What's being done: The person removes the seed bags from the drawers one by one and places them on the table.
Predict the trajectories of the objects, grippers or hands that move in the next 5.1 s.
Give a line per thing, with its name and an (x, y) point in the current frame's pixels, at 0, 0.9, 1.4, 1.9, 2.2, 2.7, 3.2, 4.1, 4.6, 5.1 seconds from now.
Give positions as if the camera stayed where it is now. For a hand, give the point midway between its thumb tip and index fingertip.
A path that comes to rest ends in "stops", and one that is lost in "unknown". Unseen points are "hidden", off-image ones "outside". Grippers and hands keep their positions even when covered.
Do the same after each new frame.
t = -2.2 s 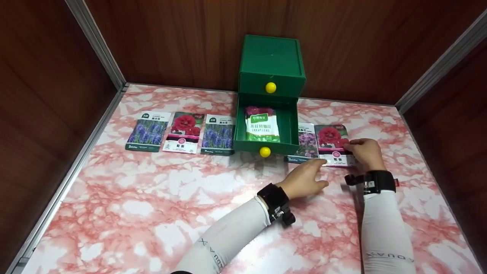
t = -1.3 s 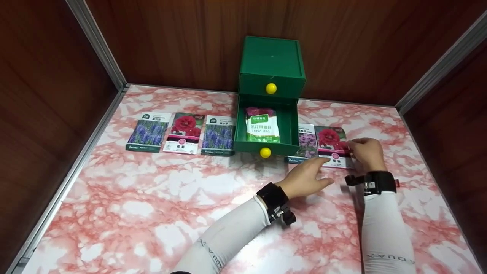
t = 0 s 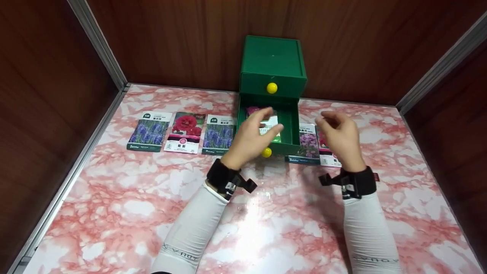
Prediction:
left hand: (280, 116) (268, 125) (266, 132) (265, 133) (266, 131) (262, 126) (261, 115) (258, 117) (260, 119) (263, 122)
right hand: (322, 113) (283, 122) (282, 129) (280, 131) (281, 130) (282, 126) (286, 121) (286, 118) (287, 119) (291, 122)

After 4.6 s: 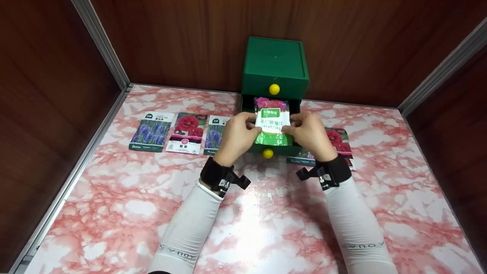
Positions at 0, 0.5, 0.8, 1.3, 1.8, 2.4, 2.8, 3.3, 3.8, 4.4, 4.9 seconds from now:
green and white seed packet with magenta flowers: (272, 121) (275, 123) (278, 123) (287, 125) (303, 127) (327, 127) (341, 128) (351, 130) (361, 136) (370, 143) (369, 148)
left hand: (262, 120) (265, 123) (268, 123) (277, 125) (293, 130) (314, 140) (329, 148) (341, 156) (348, 169) (345, 175) (343, 176)
right hand: (289, 120) (293, 123) (296, 123) (306, 124) (320, 126) (343, 126) (357, 126) (368, 128) (374, 133) (385, 140) (385, 145)

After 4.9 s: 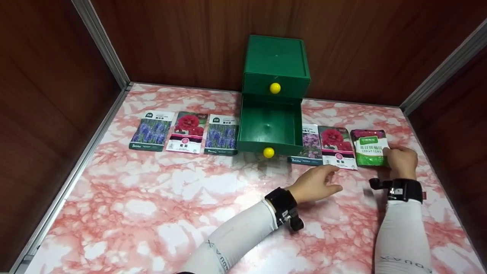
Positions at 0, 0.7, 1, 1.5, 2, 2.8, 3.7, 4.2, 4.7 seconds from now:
left hand: (344, 175) (341, 174) (340, 174) (340, 174) (345, 172) (291, 110) (257, 74) stops
right hand: (387, 144) (392, 149) (388, 151) (387, 151) (387, 140) (349, 119) (279, 149) (269, 152) (270, 153)

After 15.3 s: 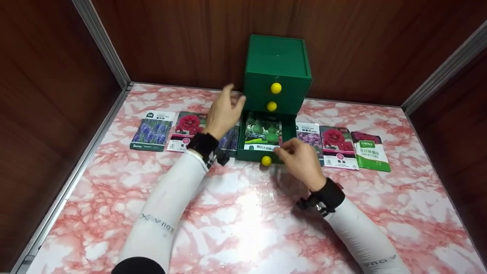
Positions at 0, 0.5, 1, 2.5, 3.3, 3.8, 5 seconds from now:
green pepper seed packet: (263, 134) (265, 134) (267, 133) (266, 132) (262, 139) (251, 151) (222, 173)
left hand: (243, 88) (258, 122) (263, 124) (256, 123) (249, 134) (238, 145) (209, 162)
right hand: (281, 147) (281, 136) (281, 137) (285, 126) (283, 134) (272, 146) (242, 166)

